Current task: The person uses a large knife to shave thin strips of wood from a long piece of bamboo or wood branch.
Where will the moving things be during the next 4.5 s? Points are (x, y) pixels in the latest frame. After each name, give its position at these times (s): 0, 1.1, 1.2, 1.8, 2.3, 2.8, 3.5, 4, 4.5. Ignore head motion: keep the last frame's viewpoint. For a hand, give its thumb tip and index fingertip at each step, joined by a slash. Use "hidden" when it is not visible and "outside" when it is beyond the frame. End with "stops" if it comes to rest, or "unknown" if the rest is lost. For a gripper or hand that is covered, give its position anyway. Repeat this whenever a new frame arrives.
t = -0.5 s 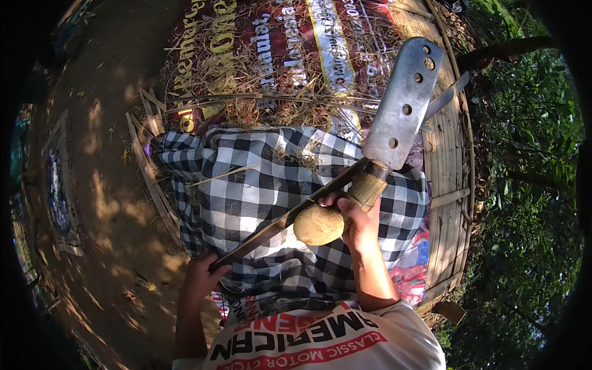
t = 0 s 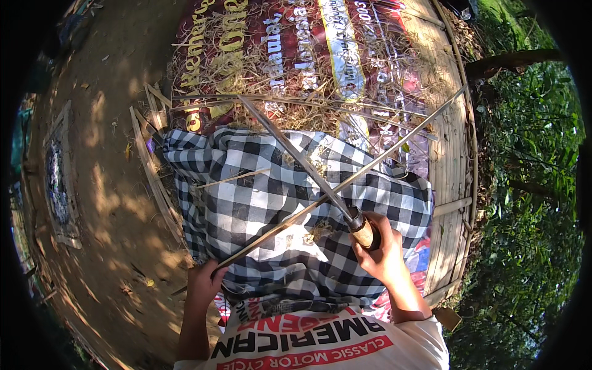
large knife with perforated blade and wooden handle: (319, 181) (338, 165) (334, 168) (338, 160) (361, 131) (366, 129) (441, 102) (481, 133) (476, 155)
long flat bamboo strip: (324, 199) (306, 171) (302, 173) (309, 169) (312, 166) (315, 164) (321, 168) (320, 166) (319, 155)
left hand: (226, 269)/(218, 268) (227, 258)/(217, 262) (226, 259)/(216, 263) (226, 256)/(214, 262) (225, 256)/(214, 262) (224, 256)/(213, 261) (225, 254)/(212, 259) (209, 255)/(203, 260) (219, 246)/(211, 248)
right hand: (356, 244)/(365, 215) (380, 206)/(387, 183) (381, 201)/(384, 179) (387, 182)/(389, 169) (406, 164)/(409, 153) (409, 157)/(414, 147) (465, 143)/(470, 133) (486, 172)/(491, 171) (457, 191)/(459, 188)

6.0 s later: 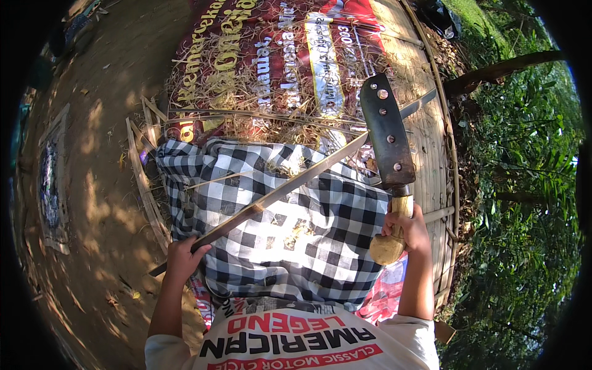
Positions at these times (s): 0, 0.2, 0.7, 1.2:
large knife with perforated blade and wooden handle: (396, 165) (408, 159) (398, 170) (388, 167)
right hand: (390, 217)/(390, 207) (394, 208)/(395, 201) (387, 219)/(387, 211) (379, 221)/(379, 213)

